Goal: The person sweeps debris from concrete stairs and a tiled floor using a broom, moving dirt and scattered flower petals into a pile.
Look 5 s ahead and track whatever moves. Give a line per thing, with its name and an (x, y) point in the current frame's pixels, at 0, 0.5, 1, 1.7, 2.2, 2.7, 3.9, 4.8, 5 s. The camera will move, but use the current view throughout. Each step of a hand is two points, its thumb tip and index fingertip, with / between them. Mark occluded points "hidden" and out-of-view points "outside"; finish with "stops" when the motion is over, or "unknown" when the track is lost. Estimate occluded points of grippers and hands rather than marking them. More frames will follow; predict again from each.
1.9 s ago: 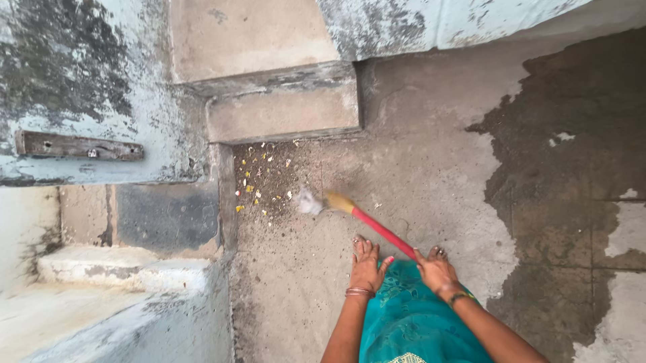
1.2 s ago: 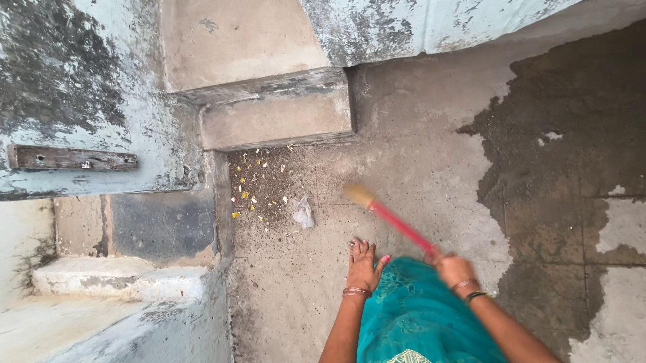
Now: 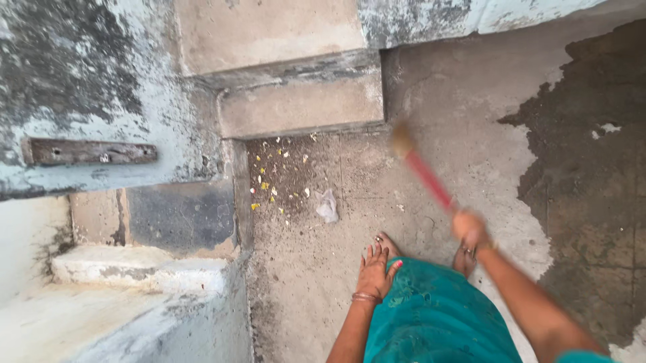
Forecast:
red-handled grass broom: (429, 179) (519, 102) (447, 177) (399, 189) (350, 180) (379, 189) (453, 181) (487, 243) (525, 229)
left hand: (400, 263)/(384, 246) (377, 244)/(364, 230) (360, 249)/(345, 240) (371, 260)/(355, 250) (345, 264)/(332, 254) (325, 256)/(313, 246) (352, 249)/(339, 235) (384, 228)/(370, 208) (408, 207)/(394, 184)
right hand: (453, 217)/(454, 211) (532, 144)/(543, 140) (491, 213)/(488, 194) (432, 226)/(433, 213) (366, 208)/(371, 198) (378, 219)/(383, 221) (471, 226)/(479, 221) (487, 282)/(495, 285) (523, 276)/(529, 282)

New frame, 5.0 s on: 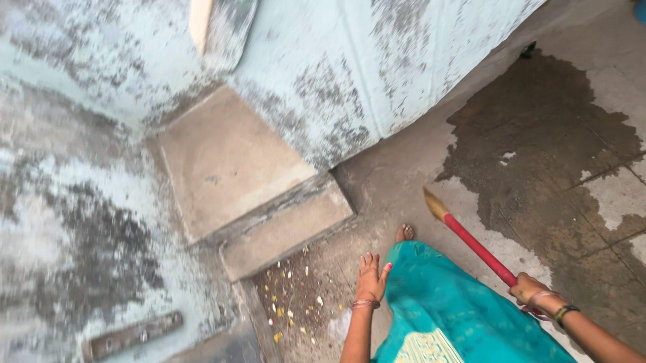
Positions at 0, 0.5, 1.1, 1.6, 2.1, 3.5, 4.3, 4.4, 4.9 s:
red-handled grass broom: (476, 247) (494, 238) (494, 216) (472, 233) (491, 200) (451, 271) (447, 215) (444, 204) (421, 229)
left hand: (390, 266)/(375, 255) (409, 169)/(397, 155) (494, 148)/(500, 139) (458, 165)/(464, 160) (462, 181)/(468, 176) (467, 183)/(474, 179) (452, 195)/(462, 192) (451, 197)/(460, 194) (444, 204)/(454, 202)
right hand: (496, 282)/(506, 285) (502, 253)/(511, 267) (469, 232)/(460, 236) (443, 246)/(448, 250) (449, 210)/(458, 213) (432, 246)/(426, 255) (406, 208)/(415, 217) (410, 209)/(418, 214) (381, 219)/(393, 229)

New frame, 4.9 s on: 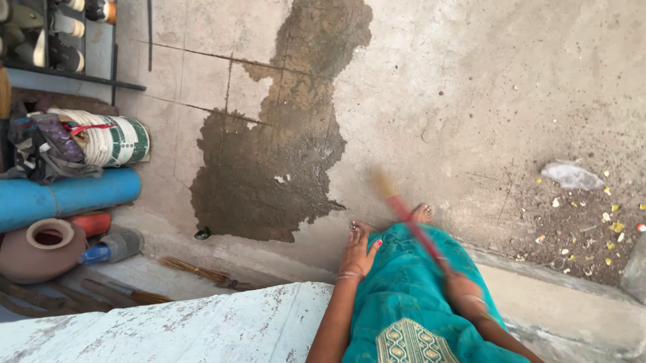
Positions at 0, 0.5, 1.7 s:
red-handled grass broom: (414, 228) (550, 238) (553, 5)
left hand: (380, 242)/(365, 228) (388, 238)/(371, 224) outside
right hand: (445, 276)/(441, 253) (539, 276)/(547, 275) (543, 69)/(540, 85)

